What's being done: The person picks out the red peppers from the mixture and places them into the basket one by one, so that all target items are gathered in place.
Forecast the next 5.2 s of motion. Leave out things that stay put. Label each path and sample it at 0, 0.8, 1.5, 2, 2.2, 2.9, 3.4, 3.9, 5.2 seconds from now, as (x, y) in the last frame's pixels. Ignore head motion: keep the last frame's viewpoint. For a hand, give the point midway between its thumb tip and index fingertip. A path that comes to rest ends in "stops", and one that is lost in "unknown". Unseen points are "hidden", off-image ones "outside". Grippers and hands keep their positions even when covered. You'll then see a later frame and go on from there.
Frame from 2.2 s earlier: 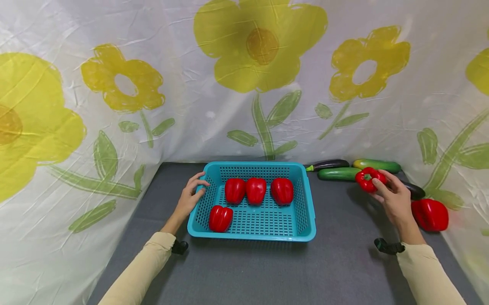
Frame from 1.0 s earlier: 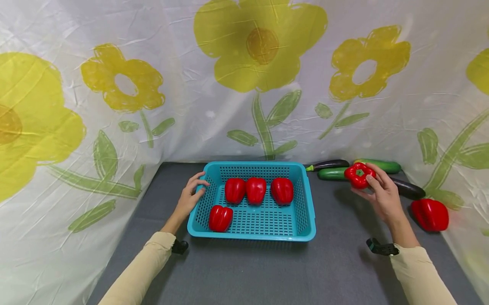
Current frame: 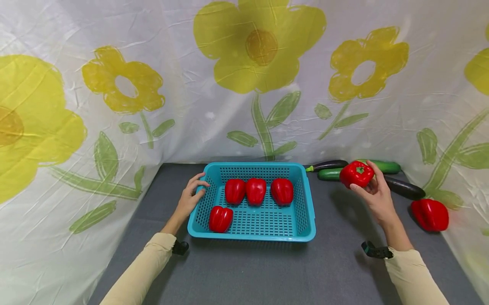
red bell pepper: (357, 175) (356, 176) (333, 176) (318, 177) (309, 179) (283, 184) (268, 194) (257, 200) (246, 211)
right hand: (349, 173) (348, 172) (328, 172) (313, 172) (304, 172) (276, 177) (260, 186) (250, 193) (239, 202)

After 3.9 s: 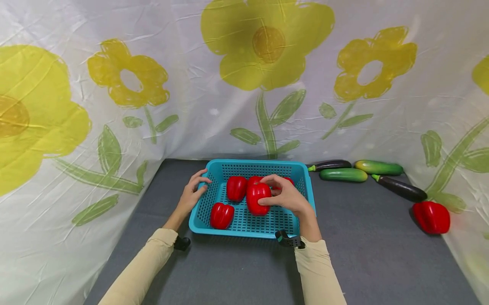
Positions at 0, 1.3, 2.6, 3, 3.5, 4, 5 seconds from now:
red bell pepper: (259, 198) (247, 209) (248, 218) stops
right hand: (252, 191) (241, 199) (242, 202) (246, 194) (257, 190) (269, 187) (296, 189)

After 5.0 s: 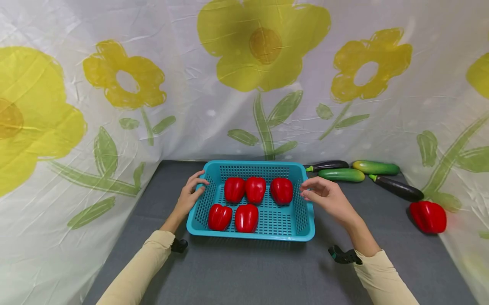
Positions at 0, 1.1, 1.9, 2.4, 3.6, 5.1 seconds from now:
red bell pepper: (428, 217) (428, 217) (428, 217) (427, 216) (425, 215) (406, 210)
right hand: (294, 190) (350, 199) (402, 201) (411, 202) (407, 204) (394, 202)

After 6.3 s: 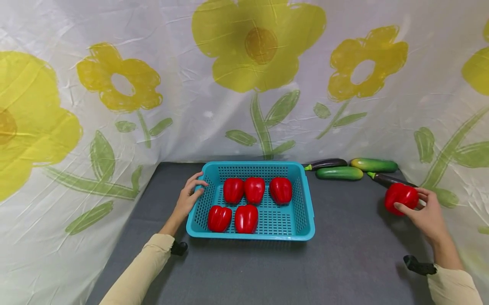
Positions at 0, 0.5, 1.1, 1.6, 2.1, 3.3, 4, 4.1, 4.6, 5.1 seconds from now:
red bell pepper: (401, 199) (391, 195) (377, 192) (368, 187) (352, 187) (314, 179) (298, 181) (296, 182) (286, 187) (279, 196)
right hand: (391, 195) (382, 188) (368, 186) (359, 181) (344, 180) (308, 171) (292, 174) (289, 174) (279, 180) (271, 189)

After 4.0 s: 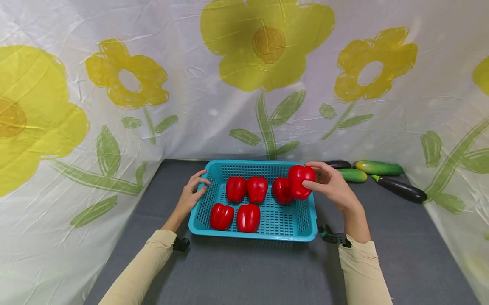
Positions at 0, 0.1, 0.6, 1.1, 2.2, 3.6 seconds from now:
red bell pepper: (301, 181) (299, 182) (289, 188) (282, 196) (277, 211) (275, 213)
right hand: (295, 174) (293, 175) (283, 180) (274, 189) (270, 201) (270, 205)

